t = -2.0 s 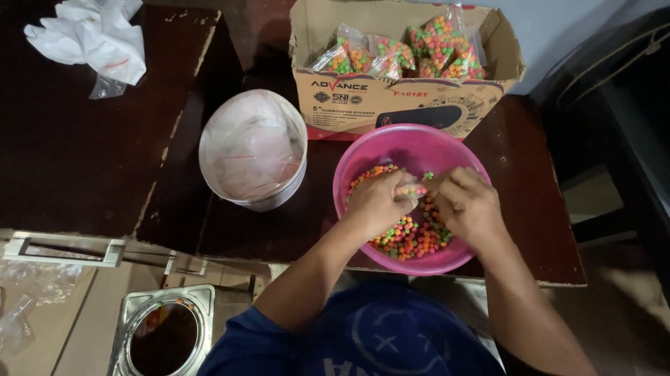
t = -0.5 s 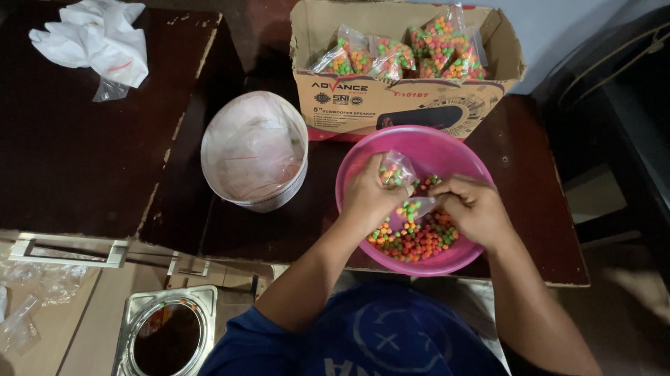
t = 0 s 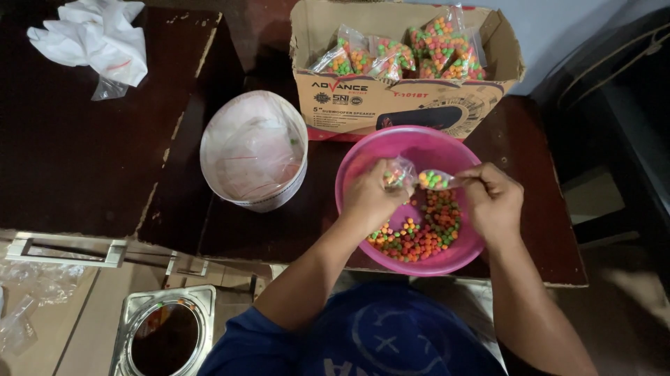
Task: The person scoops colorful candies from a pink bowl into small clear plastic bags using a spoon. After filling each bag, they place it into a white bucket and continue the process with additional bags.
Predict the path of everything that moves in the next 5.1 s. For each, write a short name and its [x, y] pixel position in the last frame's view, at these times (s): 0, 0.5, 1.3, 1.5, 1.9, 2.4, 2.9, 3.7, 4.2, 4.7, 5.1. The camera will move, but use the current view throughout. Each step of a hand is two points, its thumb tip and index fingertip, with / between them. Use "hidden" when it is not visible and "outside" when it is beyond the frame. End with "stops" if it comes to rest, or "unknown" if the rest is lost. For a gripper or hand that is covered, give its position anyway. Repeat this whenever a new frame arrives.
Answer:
clear plastic spoon: [444, 181] [425, 185] [413, 217] [410, 224] [417, 211] [431, 196] [438, 180] [438, 172] [423, 200] [418, 206] [413, 213]
small clear plastic bag: [398, 174] [406, 187] [401, 179] [403, 179] [401, 177] [401, 176] [402, 180] [399, 177] [401, 178] [401, 177] [414, 194]
left hand: [411, 196]/[400, 176] [413, 207]/[405, 190] [407, 199]/[402, 177] [409, 197]/[401, 178] [409, 197]/[401, 181] [407, 198]/[402, 177] [413, 201]/[408, 181] [410, 195]/[405, 180] [409, 198]/[404, 176] [405, 198]/[401, 176] [416, 213]/[414, 181]
right hand: [466, 181]/[455, 179] [450, 183]/[438, 185] [439, 201]/[433, 198] [427, 226]/[421, 222] [433, 205]/[423, 200] [453, 189]/[443, 187] [466, 180]/[454, 173] [460, 176]/[453, 169] [438, 196]/[430, 189] [444, 202]/[441, 197] [427, 190]/[425, 172]

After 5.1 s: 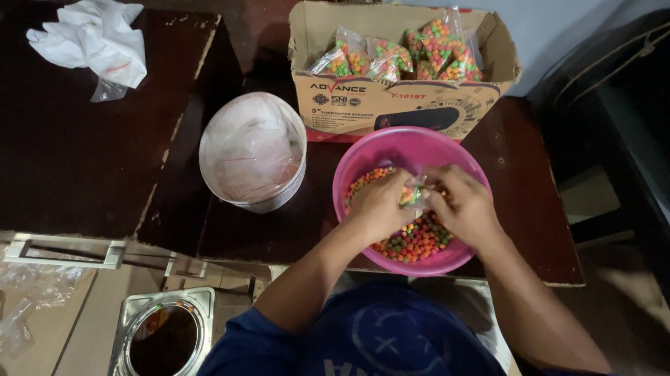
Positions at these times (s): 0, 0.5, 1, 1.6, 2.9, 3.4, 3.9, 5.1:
clear plastic spoon: [411, 213] [403, 223] [403, 223] [403, 223] [404, 218] [397, 225] [413, 209] [453, 161]
small clear plastic bag: [411, 194] [404, 186] [410, 201] [414, 189] [395, 171] [388, 168] [388, 169] [407, 185]
left hand: [414, 214]/[412, 182] [414, 207]/[402, 183] [405, 186]/[402, 181] [421, 209]/[416, 175] [405, 189]/[396, 167] [404, 188]/[390, 163] [402, 190]/[392, 170] [410, 213]/[411, 179]
right hand: [425, 191]/[422, 173] [410, 201]/[413, 193] [429, 187]/[426, 187] [430, 192]/[432, 190] [436, 216]/[437, 222] [412, 225]/[405, 221] [429, 204]/[419, 208] [471, 172]/[467, 169]

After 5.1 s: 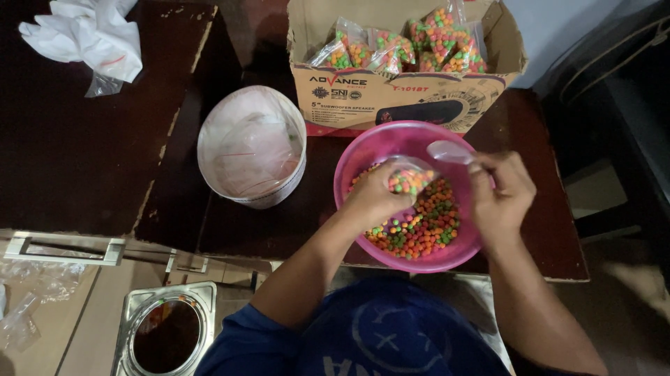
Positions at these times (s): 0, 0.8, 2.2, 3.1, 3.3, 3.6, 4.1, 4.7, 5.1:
clear plastic spoon: [456, 155] [413, 227] stops
small clear plastic bag: [409, 179] [408, 177] [415, 208] [418, 195] [418, 194] [417, 189] [418, 194] stops
left hand: [412, 207]/[414, 173] [412, 198]/[411, 170] [409, 192]/[411, 190] [402, 186]/[404, 180] stops
right hand: [475, 165]/[470, 162] [439, 178]/[433, 162] [426, 194]/[430, 198] [434, 185]/[438, 185] [436, 182]/[438, 184] [437, 182]/[443, 178] [438, 182]/[442, 185] stops

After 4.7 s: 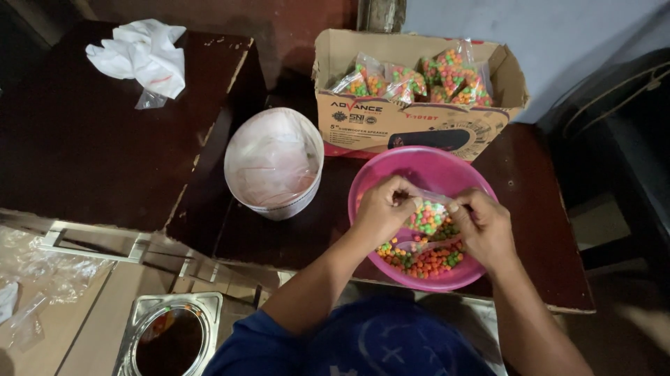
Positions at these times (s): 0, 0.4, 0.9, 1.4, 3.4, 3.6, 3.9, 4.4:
small clear plastic bag: [429, 215] [429, 217] [427, 217] [429, 209] [442, 74] stops
left hand: [422, 208]/[421, 198] [419, 208]/[416, 199] [408, 204]/[408, 199] [412, 191]/[408, 188] [384, 196]/[381, 179] [286, 178]/[271, 166] [276, 197]/[261, 189] [404, 182]/[400, 178]
right hand: [452, 202]/[452, 206] [451, 206]/[456, 206] [446, 205]/[447, 204] [464, 192]/[461, 180] [442, 254]/[426, 237] [437, 254]/[442, 254] [450, 242]/[442, 240] [459, 214]/[463, 205]

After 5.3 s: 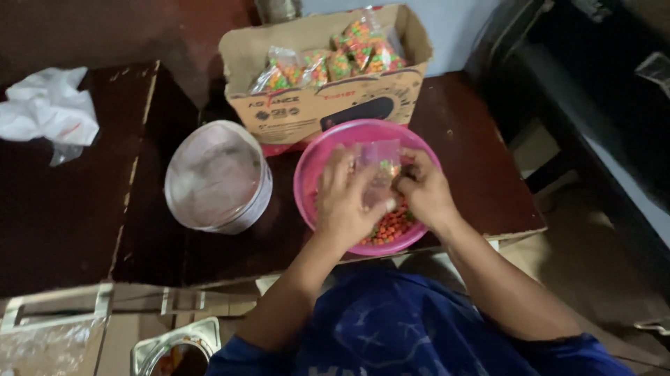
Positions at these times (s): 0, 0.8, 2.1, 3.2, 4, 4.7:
small clear plastic bag: [378, 170] [351, 170] [373, 186] [385, 194] [363, 181] [343, 169]
left hand: [386, 197]/[367, 166] [372, 182]/[360, 184] [368, 191]/[369, 186] [380, 193]/[384, 181] [379, 204]/[390, 172] [368, 180]/[347, 162]
right hand: [397, 180]/[394, 154] [389, 180]/[386, 173] [385, 206]/[387, 199] [387, 197]/[380, 194] [374, 230]/[367, 212] [388, 182]/[382, 169]

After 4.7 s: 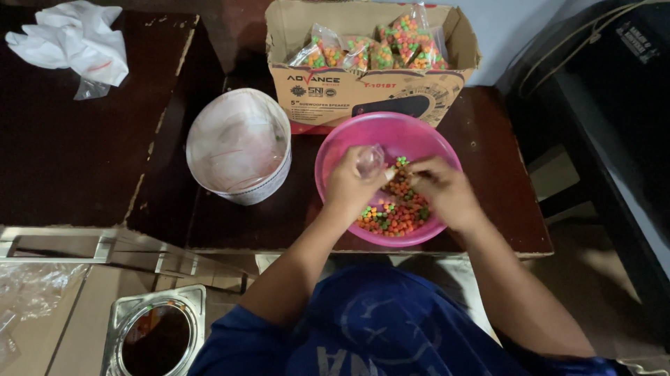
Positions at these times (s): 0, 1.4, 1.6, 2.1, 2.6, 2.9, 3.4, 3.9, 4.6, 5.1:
clear plastic spoon: hidden [397, 190] [412, 174] [403, 170] [397, 178] [382, 213] [403, 181] [405, 168] [380, 212] [398, 184]
small clear plastic bag: [370, 162] [357, 155] [359, 157] [385, 175] [360, 159] [360, 157] [359, 157] [385, 179] [363, 157] [361, 156]
left hand: [394, 177]/[374, 156] [383, 162]/[364, 145] [381, 163]/[360, 144] [387, 190]/[375, 169] [384, 167]/[362, 148] [384, 164]/[361, 143] [382, 165]/[362, 144] [384, 186]/[377, 164] [387, 165]/[363, 143] [385, 164]/[365, 145]
right hand: [411, 183]/[406, 170] [418, 180]/[407, 179] [440, 174]/[427, 171] [429, 177]/[421, 173] [422, 180]/[416, 176] [401, 206]/[394, 205] [434, 175]/[419, 171] [430, 175]/[420, 171] [404, 209]/[401, 205] [429, 179]/[416, 176]

